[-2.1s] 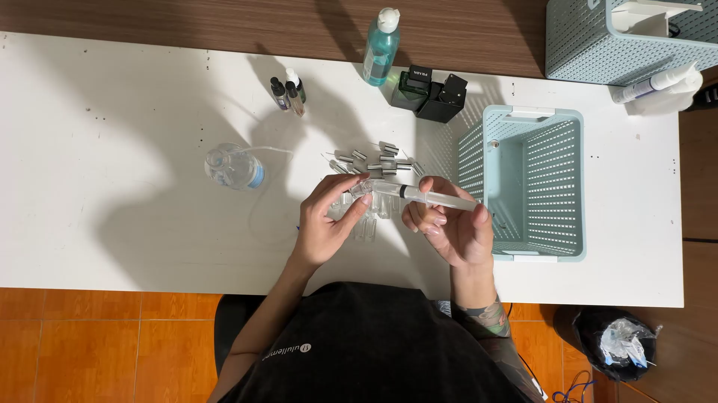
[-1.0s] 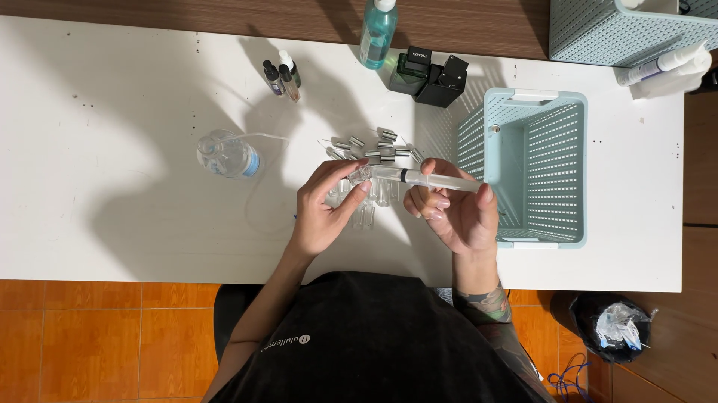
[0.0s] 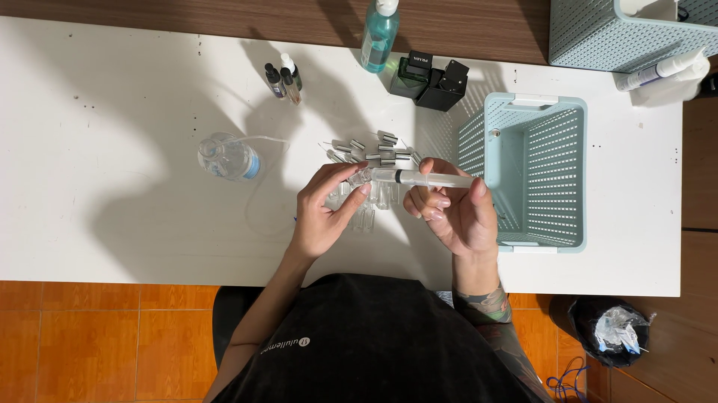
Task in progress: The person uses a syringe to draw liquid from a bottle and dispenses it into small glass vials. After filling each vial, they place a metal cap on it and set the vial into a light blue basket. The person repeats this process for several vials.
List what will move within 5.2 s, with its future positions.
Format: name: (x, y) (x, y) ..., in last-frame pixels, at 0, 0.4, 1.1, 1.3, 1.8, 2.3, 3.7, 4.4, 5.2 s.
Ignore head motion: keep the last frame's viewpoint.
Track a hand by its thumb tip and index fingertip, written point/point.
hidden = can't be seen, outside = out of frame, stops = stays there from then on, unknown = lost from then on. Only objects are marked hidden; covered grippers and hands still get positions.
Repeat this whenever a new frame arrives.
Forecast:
right hand: (483, 182)/(423, 169) (479, 181)/(423, 169) (478, 184)/(423, 172) (479, 185)/(423, 172) (476, 188)/(422, 174) (472, 184)/(421, 172) (465, 182)/(421, 172) (464, 182)/(423, 171) (459, 184)/(418, 175)

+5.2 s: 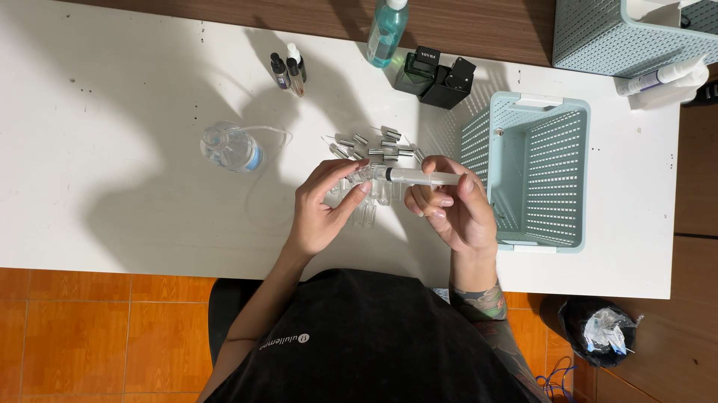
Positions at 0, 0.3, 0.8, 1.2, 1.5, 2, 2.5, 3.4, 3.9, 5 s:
clear plastic syringe: (411, 176) (405, 175) (300, 130) (190, 118) (179, 117) (201, 107) (229, 90) (429, 150) (435, 157) (441, 169)
small clear glass vial: (358, 176) (353, 175) (313, 179) (303, 193) (297, 191) (301, 182) (297, 178) (279, 173) (282, 158) (319, 179)
left hand: (367, 185)/(366, 164) (362, 183)/(361, 163) (322, 189)/(317, 171) (312, 202)/(305, 185) (307, 199)/(301, 184) (311, 189)/(304, 173) (307, 184)/(300, 170) (288, 179)/(282, 165) (294, 167)/(285, 150) (330, 187)/(321, 171)
right hand: (467, 180)/(424, 170) (450, 183)/(407, 173) (353, 122)/(313, 115) (220, 103)/(200, 112) (188, 96)/(177, 113) (191, 109)/(180, 115) (229, 104)/(202, 100) (415, 189)/(416, 173) (420, 191)/(427, 176) (419, 159)/(428, 152)

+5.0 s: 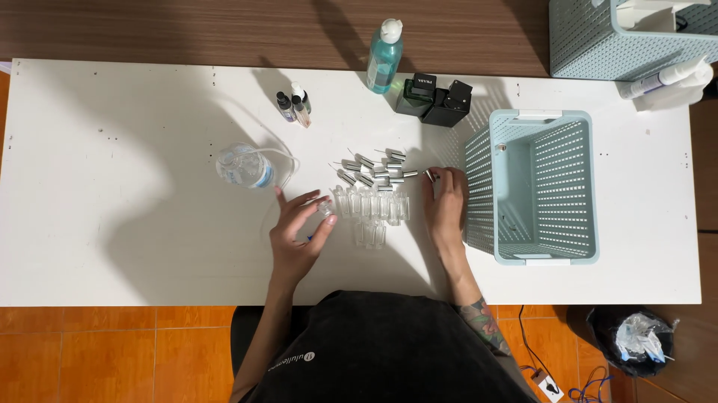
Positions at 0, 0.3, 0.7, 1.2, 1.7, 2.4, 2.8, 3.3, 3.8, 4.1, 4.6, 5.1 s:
small clear glass vial: (325, 209) (356, 196) (376, 192) (396, 206) (392, 206) (394, 206) (394, 208) (393, 208) (400, 206) (398, 211) (473, 181) (536, 158)
silver metal spray cap: (431, 176) (440, 185) (465, 205) (426, 203) (414, 205) (412, 203) (414, 207) (414, 207) (414, 206) (413, 211) (496, 181) (553, 155)
left hand: (336, 216)/(326, 201) (364, 207)/(359, 188) (383, 204)/(382, 179) (400, 217)/(402, 194) (396, 217)/(393, 195) (399, 215)/(404, 194) (403, 217)/(405, 199) (400, 219)/(398, 205) (403, 216)/(404, 196) (406, 219)/(399, 204) (396, 227)/(387, 181) (322, 212)/(316, 190)
right hand: (423, 178)/(431, 171) (435, 190)/(441, 176) (455, 217)/(463, 199) (433, 212)/(421, 191) (416, 208)/(403, 193) (408, 230)/(397, 186) (411, 233)/(392, 197) (427, 202)/(395, 207) (409, 205)/(410, 185) (423, 216)/(404, 200) (492, 199)/(497, 179) (553, 160)/(554, 153)

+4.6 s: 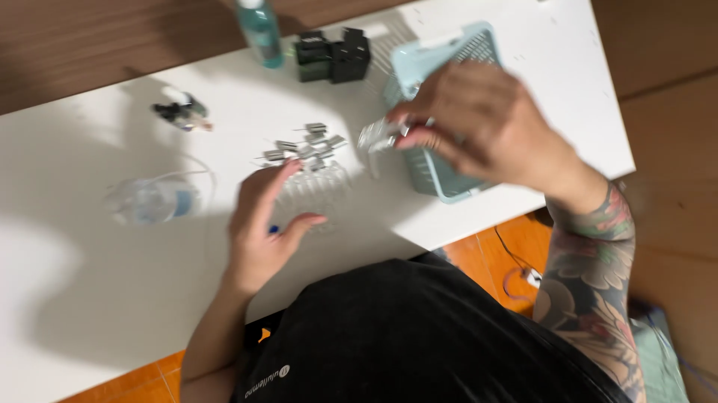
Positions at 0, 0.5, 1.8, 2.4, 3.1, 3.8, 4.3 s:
clear plastic syringe: (369, 157) (369, 157) (369, 157) (369, 157) (369, 157) (368, 161) (337, 188)
small clear glass vial: (375, 137) (447, 83) (420, 89) stops
silver metal spray cap: (398, 129) (462, 74) (431, 81) stops
clear tubing with blue connector: (274, 229) (274, 229) (274, 229) (274, 229) (269, 233) (230, 225) (252, 223)
left hand: (323, 210)/(292, 166) (247, 219)/(229, 199) (338, 347)/(344, 382) outside/(279, 397) (282, 224)/(260, 220) (234, 229)/(236, 219) (254, 214)/(267, 214)
right hand: (399, 150)/(398, 126) (464, 79)/(463, 72) (446, 203)/(430, 163) (428, 209)/(422, 183) (355, 217)/(349, 200) (371, 174)/(372, 153) (332, 192)/(327, 178)

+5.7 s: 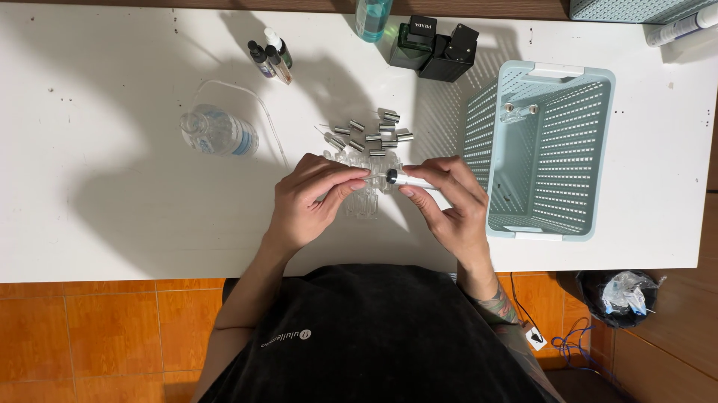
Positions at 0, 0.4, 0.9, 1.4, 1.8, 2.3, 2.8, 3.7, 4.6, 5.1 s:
clear plastic syringe: (413, 180) (414, 181) (414, 185) (410, 188) (412, 192) (432, 182) (431, 179) (409, 175) (320, 198) (339, 174)
clear tubing with blue connector: (328, 195) (331, 194) hidden hidden hidden (334, 170) (324, 171) (331, 160) (241, 172) (241, 172)
left hand: (355, 180)/(365, 172) (363, 176)/(370, 170) (364, 182)/(372, 176) (362, 185)/(370, 181) (367, 199)/(369, 180) (352, 171)/(359, 161) (334, 174)/(340, 151) (359, 213)/(353, 193) (297, 195)/(326, 175) (316, 164)/(344, 161)
right hand: (402, 184)/(404, 169) (407, 185)/(407, 172) (407, 189)/(408, 176) (403, 190)/(402, 178) (400, 198)/(404, 182) (419, 183)/(428, 167) (419, 182)/(428, 167) (407, 183)/(415, 154) (340, 219)/(339, 214) (357, 196)/(367, 201)

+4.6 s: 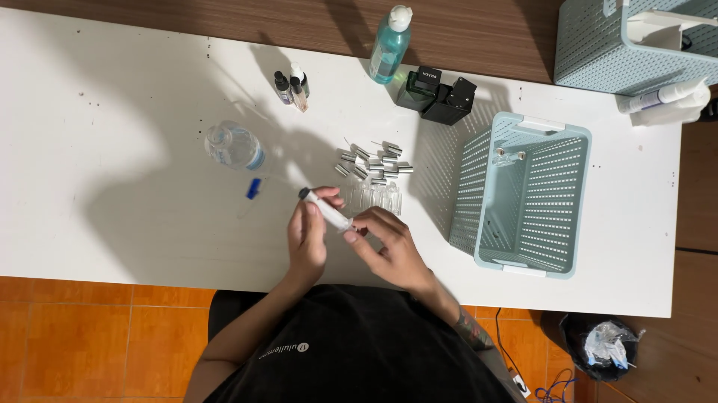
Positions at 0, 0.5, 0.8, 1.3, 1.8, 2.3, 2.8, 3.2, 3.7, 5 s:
clear plastic syringe: (329, 212) (346, 193) (347, 196) (352, 202) (353, 204) (355, 204) (354, 204) (353, 203) (375, 203) (403, 207)
clear tubing with blue connector: (254, 188) (254, 188) (254, 188) (254, 188) (254, 188) (254, 188) (254, 188) (254, 188) (254, 188) (323, 190)
left hand: (308, 207)/(334, 193) (326, 182)/(351, 183) (326, 180)/(350, 182) (324, 178)/(350, 180) (323, 176)/(348, 178) (323, 175)/(347, 177) (320, 172)/(343, 173) (316, 168)/(338, 171) (332, 182)/(354, 176) (348, 184)/(355, 182)
right hand: (346, 232)/(344, 228) (361, 215)/(369, 221) (359, 217)/(367, 222) (362, 220)/(368, 225) (366, 226)/(373, 227) (370, 231)/(376, 232) (371, 235)/(378, 234) (371, 238)/(378, 236) (421, 236)/(392, 201) (469, 229)/(410, 202)

